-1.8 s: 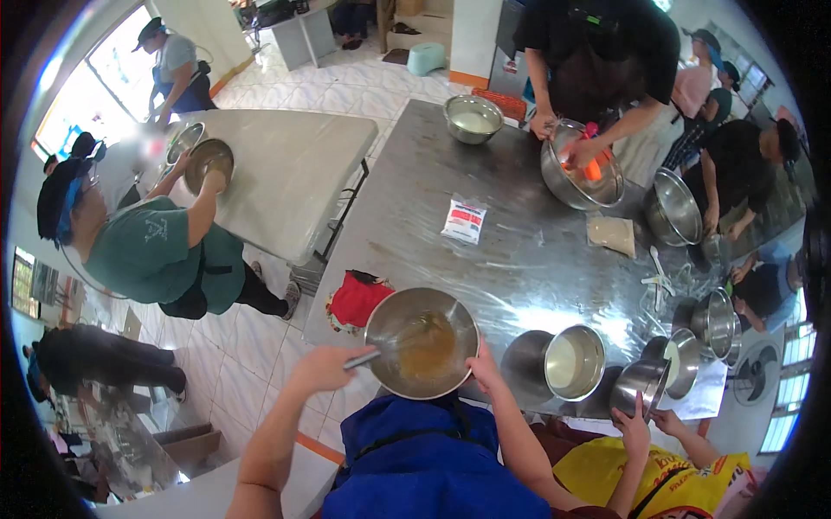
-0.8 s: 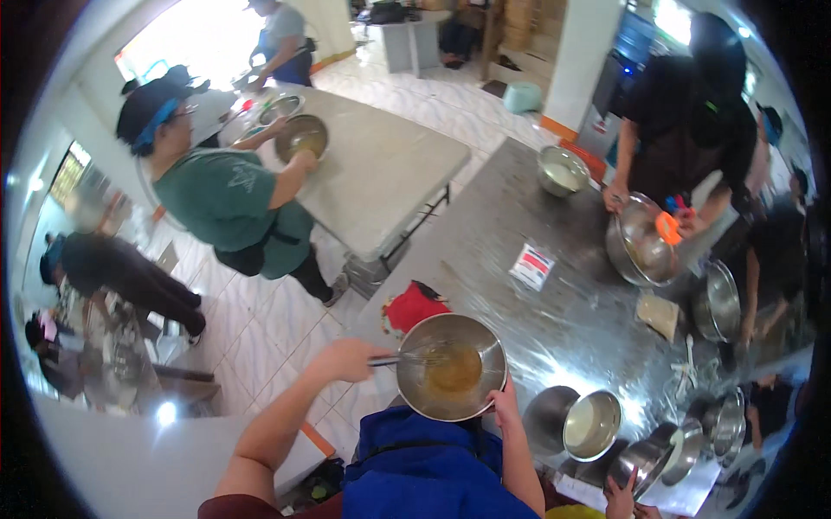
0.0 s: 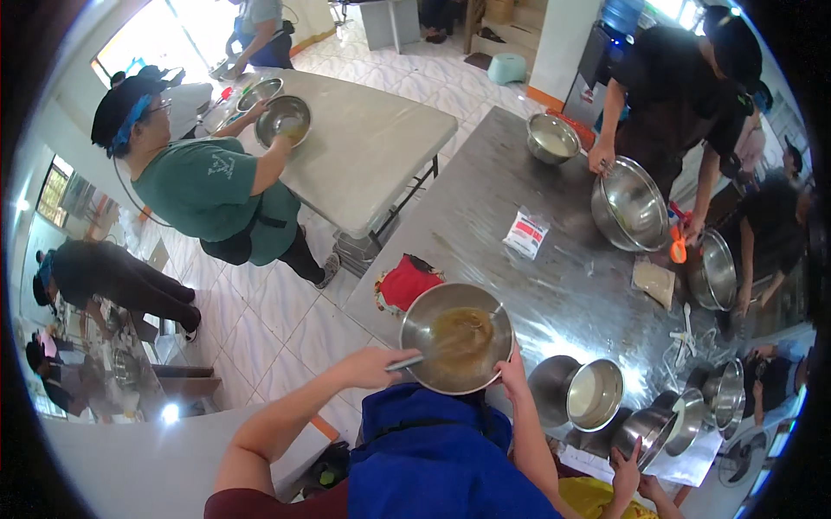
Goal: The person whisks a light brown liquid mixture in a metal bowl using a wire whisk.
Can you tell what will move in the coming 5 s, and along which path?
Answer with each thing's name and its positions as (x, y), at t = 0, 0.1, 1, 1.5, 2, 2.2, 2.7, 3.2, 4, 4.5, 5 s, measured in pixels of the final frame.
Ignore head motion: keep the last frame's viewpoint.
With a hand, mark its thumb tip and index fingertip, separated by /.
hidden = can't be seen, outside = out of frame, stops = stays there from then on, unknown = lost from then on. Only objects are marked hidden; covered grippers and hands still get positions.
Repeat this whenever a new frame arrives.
steel mixing bowl with light brown mixture: (456, 339) (466, 338) (481, 341) (476, 335) (481, 332) (480, 328) (482, 332) (492, 330) (489, 342) (482, 348) (474, 340)
metal wire whisk: (427, 354) (425, 366) (438, 360) (436, 324) (423, 344) (447, 340) (440, 314) (461, 348) (451, 304) (449, 309) (457, 303)
left hand: (391, 379)/(411, 356) (390, 376)/(411, 354) (406, 362)/(428, 345) (406, 341)/(427, 322) (392, 345)/(416, 328) (414, 349)/(435, 329) (413, 333)/(430, 316) (428, 356)/(443, 341) (441, 270)/(431, 292) (437, 254)/(425, 270) (440, 246)/(428, 260)
right hand: (498, 367)/(510, 334) (502, 367)/(516, 335) (511, 377)/(533, 345) (505, 373)/(528, 343) (509, 366)/(531, 332) (510, 364)/(533, 330) (509, 369)/(535, 334) (513, 369)/(539, 342) (513, 382)/(539, 354) (500, 387)/(526, 361) (497, 381)/(522, 353)

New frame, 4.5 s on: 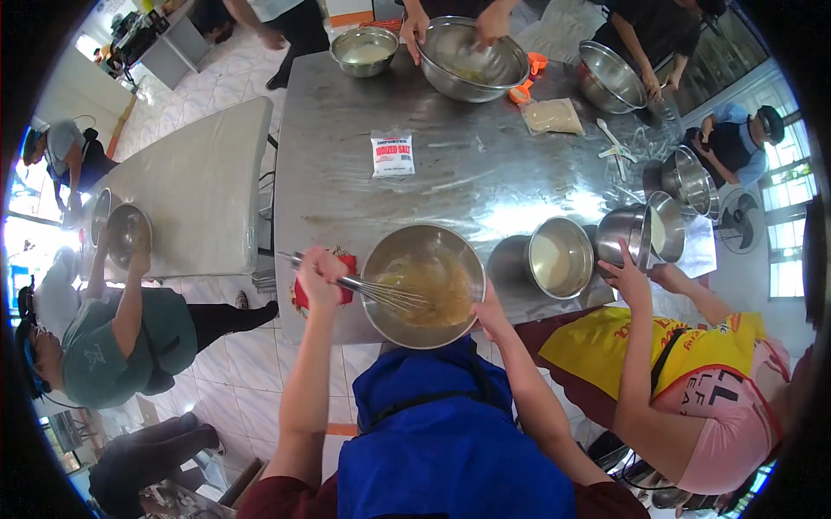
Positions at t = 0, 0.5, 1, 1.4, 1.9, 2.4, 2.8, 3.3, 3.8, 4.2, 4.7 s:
steel mixing bowl with light brown mixture: (423, 287) (410, 285) (404, 286) (416, 283) (415, 286) (431, 285) (421, 288) (419, 285) (401, 287) (408, 280) (406, 289)
metal wire whisk: (360, 285) (364, 274) (342, 248) (373, 263) (361, 248) (360, 279) (341, 271) (368, 294) (333, 280) (356, 284) (336, 278)
left hand: (310, 245)/(311, 267) (308, 235)/(309, 256) (305, 216)/(302, 236) (329, 211)/(323, 233) (325, 214)/(319, 234) (319, 236)/(315, 256) (308, 243)/(307, 263) (317, 263)/(317, 284) (290, 261)/(293, 284) (299, 262)/(304, 282) (289, 257)/(295, 275)
right hand: (466, 310)/(473, 268) (459, 308)/(463, 265) (454, 308)/(460, 266) (459, 309)/(465, 268) (460, 314)/(464, 278) (471, 315)/(480, 276) (465, 321)/(472, 283) (461, 314)/(467, 279) stops

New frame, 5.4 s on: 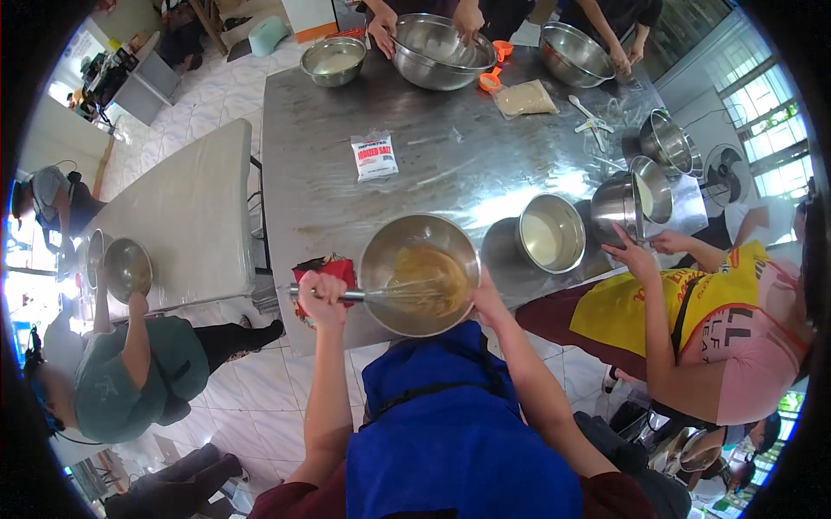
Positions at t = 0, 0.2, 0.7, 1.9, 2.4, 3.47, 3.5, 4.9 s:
steel mixing bowl with light brown mixture: (421, 275) (405, 286) (421, 285) (428, 276) (423, 276) (420, 272) (420, 274) (416, 263)
metal wire whisk: (365, 295) (353, 285) (335, 279) (396, 340) (407, 327) (387, 332) (380, 331) (385, 310)
left hand: (299, 273)/(307, 294) (295, 267)/(303, 286) (292, 257)/(297, 277) (392, 361)/(393, 357) (389, 356)/(383, 333) (379, 349)/(376, 324) (378, 348)/(374, 322) (381, 333)/(382, 305)
right hand: (465, 299)/(470, 256) (460, 303)/(464, 262) (465, 307)/(468, 268) (478, 297)/(482, 256) (470, 301)/(474, 262) (466, 297)/(471, 258) (466, 298)/(470, 259) (463, 281)/(465, 234)

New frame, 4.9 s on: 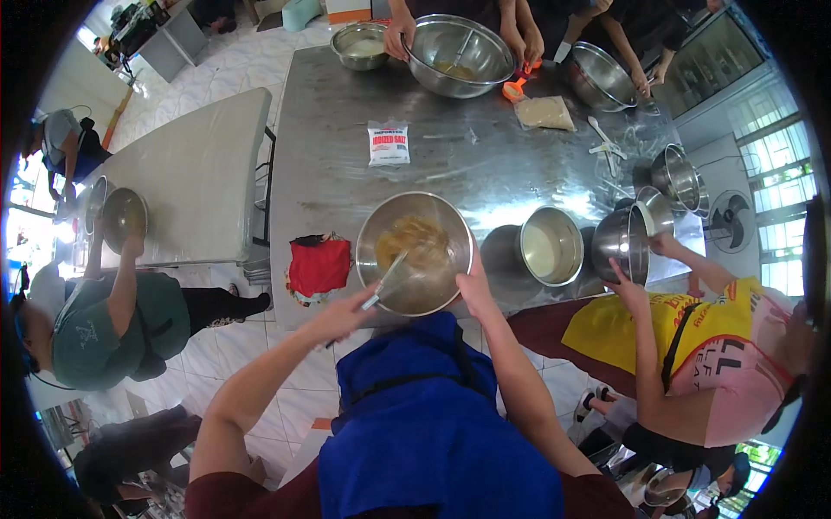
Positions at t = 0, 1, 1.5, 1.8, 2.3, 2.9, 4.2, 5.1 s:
steel mixing bowl with light brown mixture: (414, 254) (426, 260) (421, 254) (403, 246) (403, 243) (397, 256) (393, 273) (397, 277)
metal wire whisk: (377, 295) (368, 277) (393, 281) (407, 305) (390, 293) (340, 225) (341, 236) (334, 235)
left hand: (370, 317)/(374, 290) (357, 296)/(367, 269) (378, 309)/(381, 276) (419, 339)/(420, 307) (394, 331)/(400, 300) (338, 193)/(332, 214) (335, 223)/(324, 236) (330, 222)/(321, 238)
right hand: (458, 279)/(468, 233) (470, 283)/(479, 238) (465, 281)/(473, 238) (441, 283)/(455, 262) (454, 251)/(464, 236) (447, 262)/(460, 234) (445, 274)/(447, 244) (447, 279)/(453, 251)

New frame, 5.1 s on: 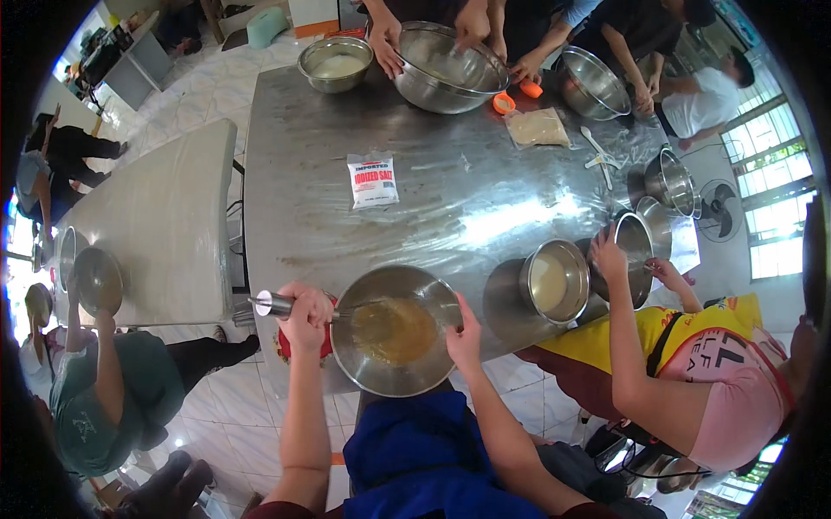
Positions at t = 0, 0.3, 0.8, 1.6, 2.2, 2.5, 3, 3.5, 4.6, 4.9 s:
steel mixing bowl with light brown mixture: (397, 331) (392, 329) (398, 329) (388, 329) (386, 328) (387, 328) (385, 332) (387, 330) (382, 328) (378, 331)
metal wire whisk: (328, 313) (314, 318) (344, 332) (324, 303) (326, 315) (335, 316) (300, 322) (320, 356) (332, 340) (351, 349)
left hand: (322, 298)/(315, 318) (309, 309)/(305, 326) (310, 300)/(306, 316) (301, 285)/(296, 296) (297, 298)/(293, 308) (297, 296)/(296, 312) (271, 306)/(272, 324) (276, 333)/(279, 348) (303, 332)/(304, 350) (318, 348)/(322, 363)
right hand: (452, 327)/(455, 296) (449, 323)/(453, 291) (450, 320)/(452, 287) (443, 319)/(443, 283) (444, 316)/(441, 279) (443, 318)/(441, 281) (443, 322)/(443, 286) (443, 318)/(440, 282) stops

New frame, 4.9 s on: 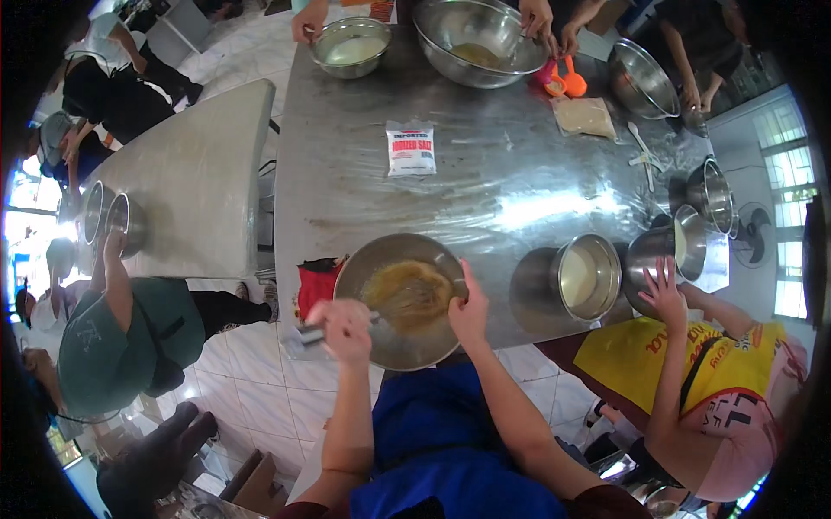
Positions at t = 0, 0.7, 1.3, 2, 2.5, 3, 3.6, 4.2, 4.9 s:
steel mixing bowl with light brown mixture: (401, 302) (413, 302) (419, 298) (420, 293) (420, 295) (419, 300) (420, 301) (427, 302) (429, 292)
metal wire whisk: (370, 318) (350, 318) (370, 320) (350, 278) (375, 283) (335, 281) (333, 288) (375, 339) (443, 369)
left hand: (336, 312)/(338, 329) (304, 293)/(308, 310) (329, 297)/(328, 312) (332, 248)/(324, 257) (345, 255)/(338, 268) (315, 268)/(313, 283) (301, 270)/(303, 288) (364, 338)/(358, 352) (431, 396)/(444, 376)
right hand: (466, 299)/(469, 262) (471, 300)/(476, 262) (474, 299)/(478, 260) (477, 290)/(483, 251) (479, 289)/(482, 251) (479, 295)/(482, 256) (481, 296)/(486, 259) (486, 300)/(493, 263) (478, 296)/(496, 261)

